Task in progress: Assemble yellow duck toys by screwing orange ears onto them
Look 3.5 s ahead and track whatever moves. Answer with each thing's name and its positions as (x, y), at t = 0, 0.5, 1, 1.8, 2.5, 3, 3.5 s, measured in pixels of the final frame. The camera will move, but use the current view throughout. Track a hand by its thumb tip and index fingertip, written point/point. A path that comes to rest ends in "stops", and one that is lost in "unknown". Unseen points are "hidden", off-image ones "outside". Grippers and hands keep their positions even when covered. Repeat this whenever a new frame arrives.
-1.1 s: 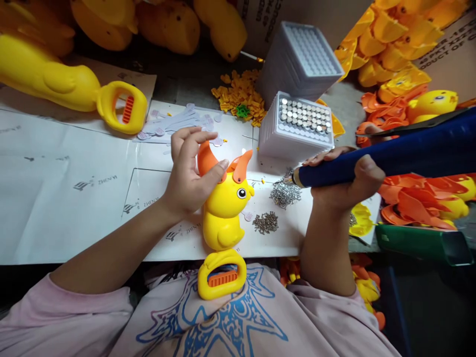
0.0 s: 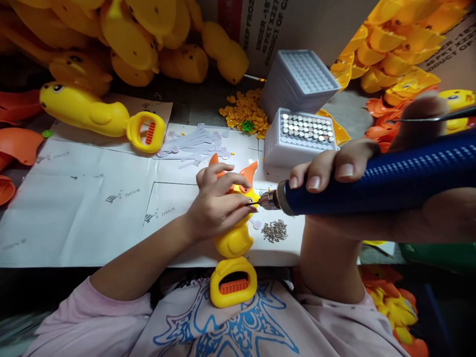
blue electric screwdriver: (379, 183) (382, 186) (378, 183) (375, 177) (372, 171) (358, 167) (384, 153)
left hand: (252, 204)/(248, 206) (256, 208)/(251, 194) (253, 201)/(248, 202) (250, 199)/(252, 199) (254, 203)/(247, 180) (262, 202)/(250, 171) (255, 203)/(249, 175)

